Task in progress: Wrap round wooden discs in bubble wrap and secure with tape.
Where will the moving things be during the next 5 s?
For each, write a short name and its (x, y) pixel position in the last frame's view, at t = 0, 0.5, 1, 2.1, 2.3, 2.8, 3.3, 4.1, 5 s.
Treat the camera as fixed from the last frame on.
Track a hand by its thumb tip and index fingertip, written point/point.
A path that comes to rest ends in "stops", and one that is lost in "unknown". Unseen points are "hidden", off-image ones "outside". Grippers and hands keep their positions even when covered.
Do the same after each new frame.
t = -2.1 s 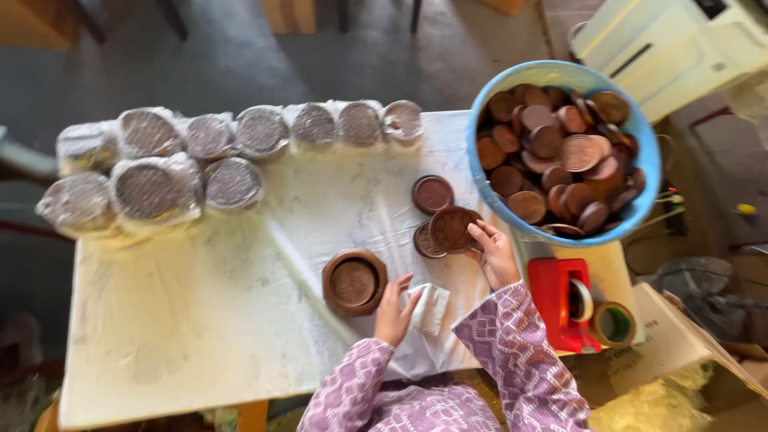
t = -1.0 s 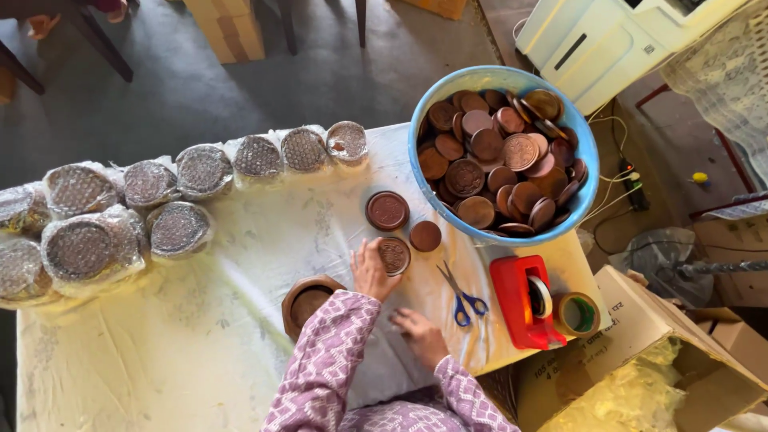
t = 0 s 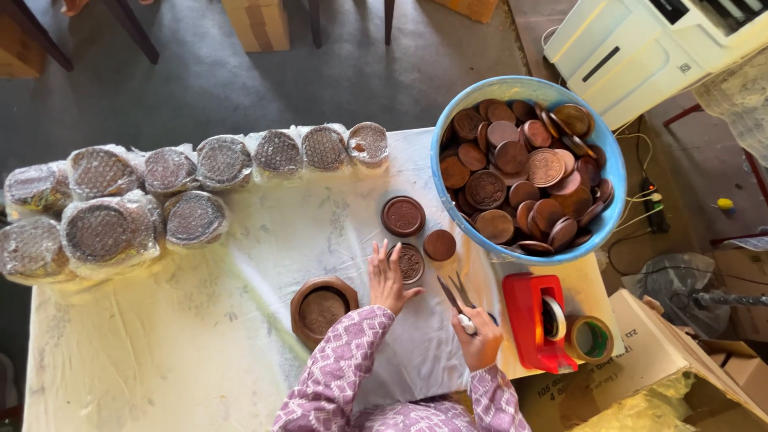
plain dark wooden disc: (389, 275) (370, 297) (307, 310) (339, 312) (345, 313) (356, 330) (348, 324) (356, 306) (366, 303)
white wiping cloth: (467, 324) (391, 282) (318, 330) (326, 326) (346, 301) (367, 303) (341, 294) (327, 317) (387, 300)
left hand: (422, 290)/(398, 242) (341, 285)/(364, 269) (270, 309)/(292, 280) (303, 299)/(326, 274) (338, 310)/(346, 283) (338, 321)/(352, 303) (327, 312)/(353, 290) (334, 301)/(351, 278) (357, 311)/(360, 297)
right hand: (452, 313)/(459, 302) (379, 290)/(389, 263) (328, 351)/(310, 322) (322, 366)/(321, 316) (357, 314)/(348, 282) (366, 307)/(361, 293) (352, 325)/(341, 296) (329, 344)/(320, 313) (382, 305)/(386, 290)

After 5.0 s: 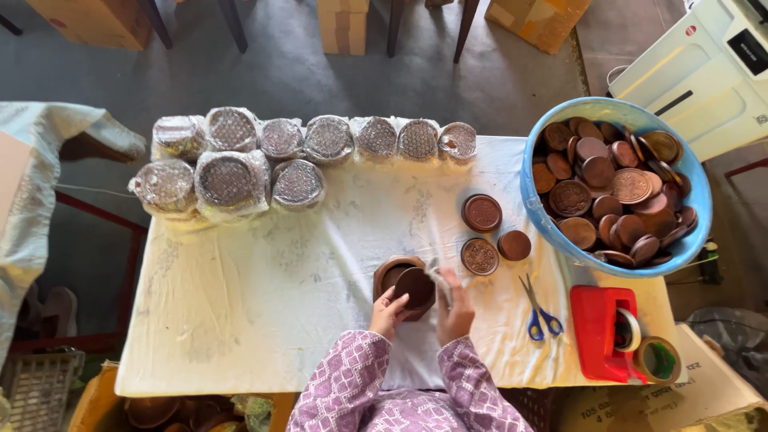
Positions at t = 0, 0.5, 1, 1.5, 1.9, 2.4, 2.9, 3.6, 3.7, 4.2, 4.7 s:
plain dark wooden disc: (414, 288) (396, 291) (400, 285) stops
white wiping cloth: (439, 283) (414, 314) (430, 334) (413, 332) (409, 327) (489, 284) stops
left hand: (405, 294)/(407, 283) (385, 297)/(386, 287) (371, 300)/(368, 290) (360, 323)/(362, 311) (361, 322)/(364, 312) (361, 327)/(365, 317) (354, 326)/(362, 317) (441, 342)/(452, 340) (466, 359)/(478, 357) (470, 385)/(480, 384) (510, 407)/(517, 401)
right hand: (437, 284)/(441, 272) (424, 324)/(412, 306) (431, 320)/(430, 306) (398, 326)/(399, 296) (398, 323)/(396, 297) (489, 287)/(498, 273) (495, 303)/(505, 298) outside outside outside outside

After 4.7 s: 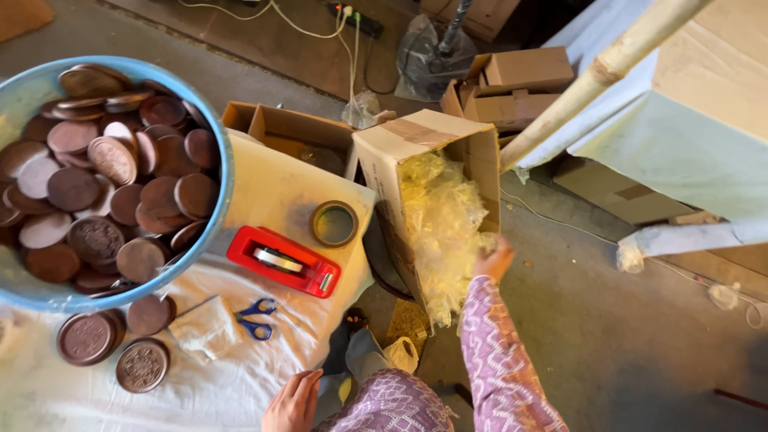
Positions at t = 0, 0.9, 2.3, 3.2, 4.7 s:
cardboard box of bubble wrap: (432, 206) (449, 207) (450, 193) stops
bunch of bubble wrap scraps: (440, 228) (440, 228) (432, 219) (433, 202) (458, 190)
left hand: (318, 386)/(319, 371) (315, 407)/(316, 394) (330, 389)/(331, 378) (334, 380)/(335, 369) (375, 266)/(391, 265)
right hand: (481, 246)/(497, 232) (502, 239)/(506, 243) (415, 242)/(427, 218) (422, 226)/(432, 203) (466, 223)/(478, 215)

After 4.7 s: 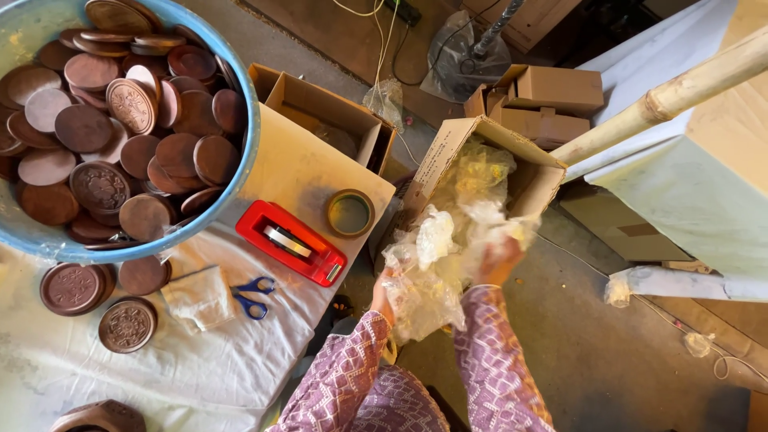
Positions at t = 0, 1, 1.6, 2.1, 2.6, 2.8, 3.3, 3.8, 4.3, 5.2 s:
clear bubble wrap sheet: (422, 276) (390, 316) (404, 287) (395, 284) (363, 291) (315, 317) outside outside (357, 321) hidden
bunch of bubble wrap scraps: (482, 204) (462, 219) stops
left hand: (389, 267)/(404, 269) (377, 277)/(396, 269) (359, 293)/(374, 266) (335, 297)/(323, 271) (292, 305)/(266, 286) (305, 385)/(249, 388) outside outside outside/(213, 411) (316, 349)/(318, 339)
right hand: (488, 240)/(500, 234) (425, 256)/(428, 226) (431, 261)/(429, 258) (463, 259)/(466, 249) (442, 260)/(432, 262) (377, 261)/(360, 256) (164, 389)/(183, 317) (128, 428)/(122, 417) (367, 323)/(370, 315) (413, 239)/(435, 220)

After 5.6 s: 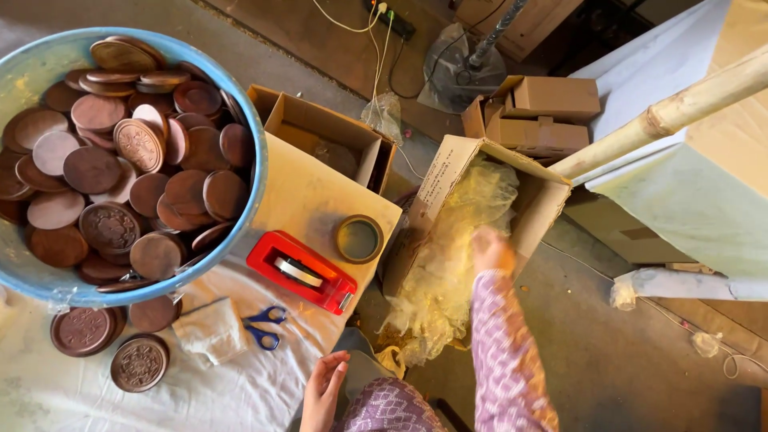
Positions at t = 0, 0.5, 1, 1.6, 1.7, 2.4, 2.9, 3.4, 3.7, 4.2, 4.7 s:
small bubble wrap piece: hidden hidden hidden hidden hidden hidden hidden hidden (507, 267) (456, 277) (447, 287)
bunch of bubble wrap scraps: (450, 258) (453, 261) (455, 259) (455, 264) (456, 262) (460, 254) (461, 259) (461, 256) (480, 241) stops
left hand: (341, 366)/(343, 355) (369, 349)/(368, 337) (418, 318)/(430, 291) (421, 322)/(420, 313) (417, 318)/(419, 311) (432, 344)/(448, 307) (433, 337)/(446, 304) (439, 338)/(446, 304) (438, 334)/(445, 299) (432, 316)/(435, 309) (421, 274)/(420, 275)
right hand: (471, 239)/(476, 236) (446, 259)/(449, 256) (434, 291)/(434, 277) (426, 306)/(423, 299) (430, 311)/(428, 302) (465, 251)/(475, 235) (490, 250)/(490, 240) (466, 269)/(470, 261) (527, 265)/(524, 265) (455, 316)/(464, 289) (470, 313)/(477, 298)

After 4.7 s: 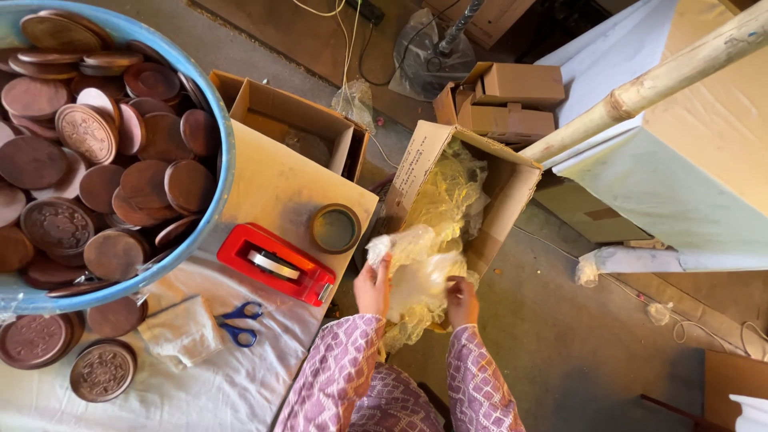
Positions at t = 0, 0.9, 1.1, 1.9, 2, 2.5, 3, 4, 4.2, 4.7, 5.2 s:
cardboard box of bubble wrap: (449, 218) (449, 218) (449, 218) (449, 218) (449, 218) (449, 218) (449, 218) (449, 218) (449, 218) (471, 215) (449, 218)
small bubble wrap piece: (414, 269) (403, 245) (396, 245) (384, 286) (382, 285) hidden hidden hidden hidden hidden hidden
bubble wrap scrap: hidden hidden hidden hidden hidden (459, 178) (386, 237) hidden hidden hidden hidden
bunch of bubble wrap scraps: (444, 216) (444, 216) (444, 216) (447, 207) (444, 203) (457, 221) (457, 221) (457, 221) (457, 221) (453, 204) (438, 189)
left hand: (387, 257)/(387, 259) (383, 270)/(371, 252) (382, 267)/(369, 245) (400, 308)/(394, 291) (396, 311)/(391, 296) (385, 305)/(382, 295) (399, 271)/(377, 247) (391, 301)/(384, 285) (381, 299)/(367, 272) (391, 284)/(390, 263) (379, 301)/(376, 281)
right hand: (438, 293)/(444, 279) (516, 231)/(502, 239) (511, 236)/(505, 224) (409, 243)/(407, 234) (408, 250)/(408, 234) (461, 184)/(466, 179) (410, 300)/(394, 281) (392, 296)/(401, 250) (416, 297)/(414, 252) (475, 249)/(482, 220) (476, 199)/(492, 171)

